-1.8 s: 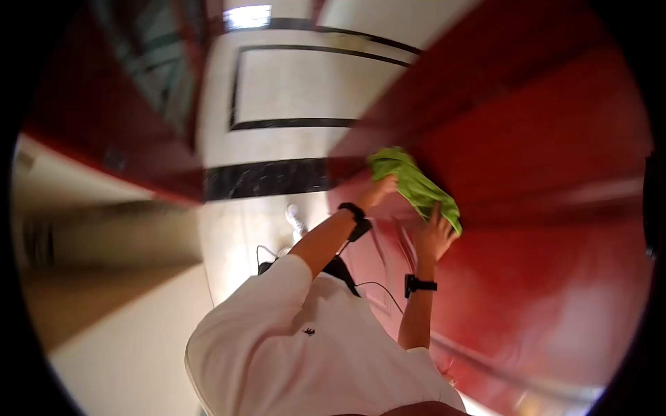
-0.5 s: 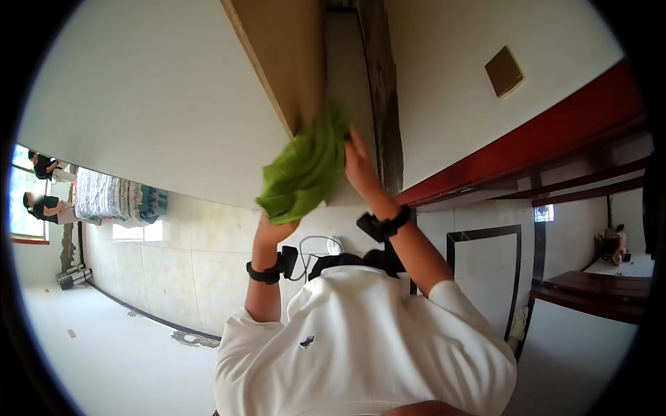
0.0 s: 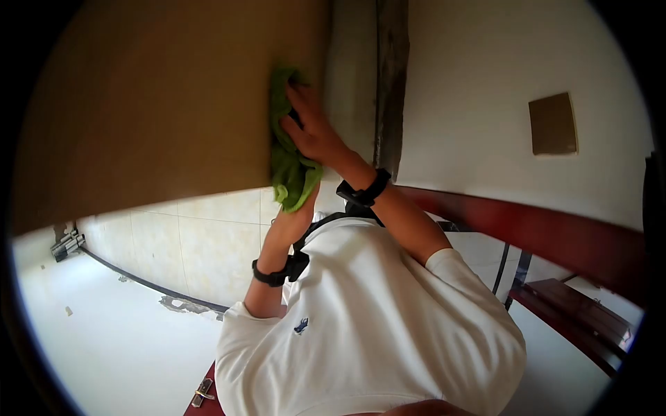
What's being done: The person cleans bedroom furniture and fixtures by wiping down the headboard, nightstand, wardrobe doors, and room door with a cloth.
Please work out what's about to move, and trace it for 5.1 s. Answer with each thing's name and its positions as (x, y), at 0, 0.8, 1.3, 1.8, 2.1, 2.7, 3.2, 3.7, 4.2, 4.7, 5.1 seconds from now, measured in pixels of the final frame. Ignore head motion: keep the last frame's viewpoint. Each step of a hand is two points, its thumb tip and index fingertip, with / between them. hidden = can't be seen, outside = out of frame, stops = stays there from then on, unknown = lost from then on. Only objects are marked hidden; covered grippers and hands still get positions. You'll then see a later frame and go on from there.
green cloth: (287, 151) (281, 86) (263, 50) (277, 64) (279, 69) (256, 27) (288, 54) (284, 38) (286, 43) (296, 93) (300, 98)
left hand: (313, 189)/(315, 172) (277, 97)/(284, 89) (283, 72)/(271, 58) (309, 111)/(300, 87) (295, 86)/(289, 69) (281, 81)/(283, 61) (289, 56)/(295, 53) (279, 41)/(286, 34) (299, 55)/(292, 52) (346, 126)/(304, 82) (337, 144)/(310, 106)
right hand: (282, 119)/(284, 80) (275, 59)/(281, 41) (258, 11)/outside (267, 4)/outside (282, 43)/(276, 15) (240, 54)/(228, 24) (284, 35)/(286, 19) (282, 25)/(283, 7) (287, 19)/(279, 13) (275, 96)/(266, 58) (272, 108)/(268, 52)

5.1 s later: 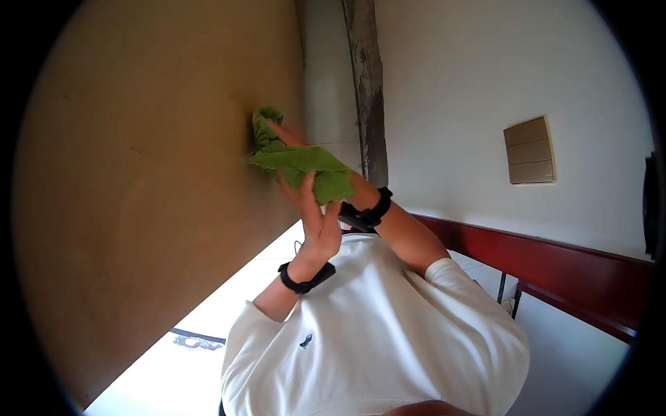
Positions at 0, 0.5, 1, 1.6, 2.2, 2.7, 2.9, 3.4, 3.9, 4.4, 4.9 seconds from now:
green cloth: (297, 161) (293, 162) (287, 171) (290, 195) (286, 230) (288, 229) (290, 226) (239, 245) (258, 230) (229, 244) (267, 237)
left hand: (333, 196)/(306, 167) (354, 216)/(324, 184) (329, 234)/(316, 201) (316, 267)/(317, 239) (274, 277)/(273, 258) (266, 256)/(267, 245) (270, 251)/(275, 240) (239, 255)/(204, 247) (263, 237)/(239, 226) (250, 264)/(243, 253) (264, 239)/(234, 230)
right hand: (274, 174)/(262, 120) (278, 162)/(281, 117) (277, 177)/(273, 134) (281, 196)/(277, 150) (285, 236)/(286, 186) (278, 237)/(285, 197) (287, 235)/(294, 190) (267, 253)/(260, 239) (295, 235)/(291, 214) (282, 245)/(274, 209) (296, 242)/(288, 221)

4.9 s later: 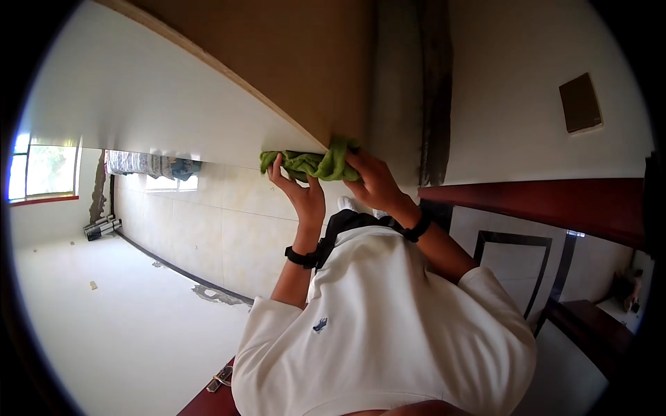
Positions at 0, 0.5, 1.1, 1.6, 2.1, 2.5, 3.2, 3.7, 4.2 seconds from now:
green cloth: (312, 163) (276, 153) (275, 156) (305, 167) (247, 183) (184, 159) (157, 150) (139, 159) (155, 151)
left hand: (308, 169)/(278, 152) (281, 146)/(233, 148) (257, 159)/(236, 154) (275, 171)/(264, 159) (213, 175)/(210, 174) (165, 169)/(168, 160) (140, 153)/(147, 139) (124, 165)/(134, 153) (141, 144)/(154, 133)
right hand: (343, 175)/(338, 145) (330, 161)/(326, 137) (322, 162)/(348, 128) (343, 171)/(363, 156) (279, 179)/(297, 182) (195, 167)/(195, 157) (165, 161)/(157, 151) (152, 169)/(146, 157) (160, 160)/(154, 153)

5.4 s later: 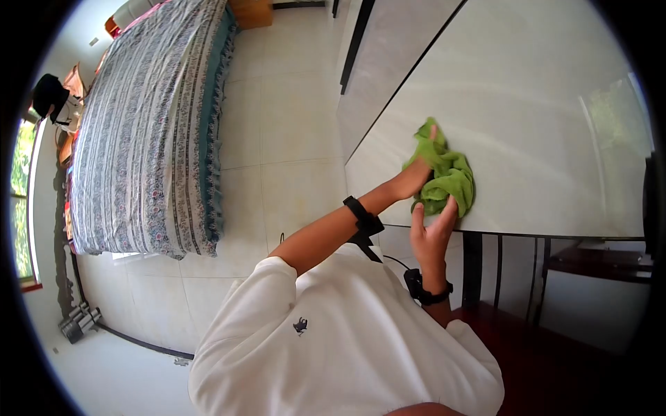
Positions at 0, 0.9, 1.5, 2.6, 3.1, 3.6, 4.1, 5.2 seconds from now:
green cloth: (443, 175) (452, 99) (402, 65) outside outside outside outside outside
left hand: (441, 162)/(437, 131) (452, 75)/(460, 89) (409, 39)/(397, 32) outside outside outside (356, 24)/(361, 22) outside
right hand: (420, 203)/(447, 187) (413, 109)/(440, 95) (371, 93)/(390, 78) outside outside (349, 1)/outside outside outside

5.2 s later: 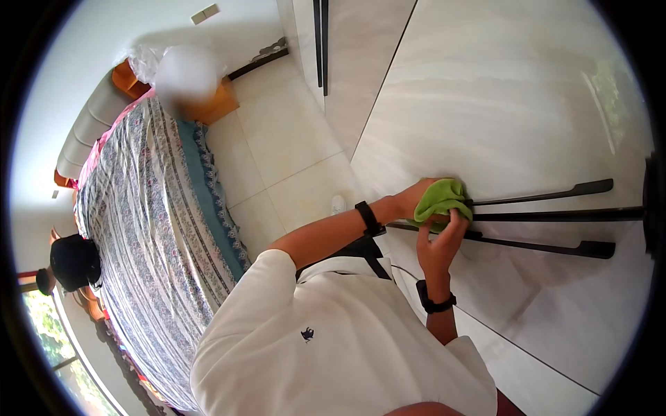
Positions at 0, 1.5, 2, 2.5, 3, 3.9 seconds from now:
green cloth: (441, 201) (380, 36) (357, 41) (321, 2) (324, 14) (329, 12)
left hand: (444, 218)/(458, 202) (370, 34)/(362, 27) (355, 46)/(364, 43) (320, 0)/outside (321, 17)/(324, 7) (328, 19)/(328, 12)
right hand: (426, 220)/(446, 203) (368, 70)/(393, 40) (328, 78)/(345, 66) (322, 5)/(330, 5) (316, 15)/(329, 10) (311, 9)/(321, 10)

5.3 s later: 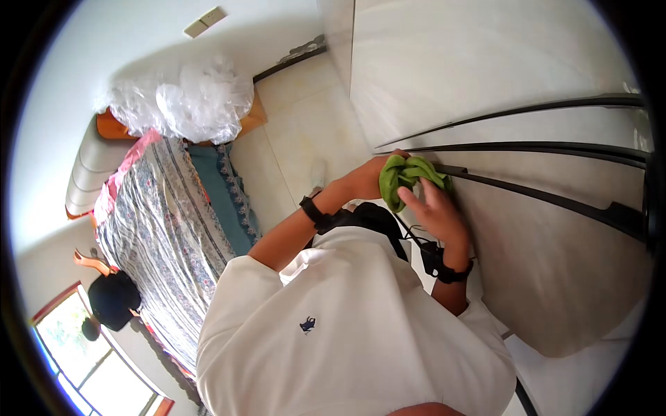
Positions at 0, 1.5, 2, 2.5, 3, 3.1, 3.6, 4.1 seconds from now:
green cloth: (409, 177) (404, 149) (424, 146) (435, 136) (412, 142) (422, 140) (395, 145) (435, 184)
left hand: (404, 189)/(414, 163) (383, 137)/(400, 123) (400, 142)/(417, 122) (407, 143)/(425, 118) (390, 143)/(410, 123) (396, 144)/(417, 120) (393, 140)/(398, 131) (427, 190)/(423, 174)
right hand: (401, 186)/(408, 169) (400, 148)/(399, 160) (407, 134)/(414, 150) (410, 129)/(435, 135) (390, 137)/(415, 133) (401, 132)/(422, 131) (368, 160)/(394, 146) (415, 211)/(439, 187)

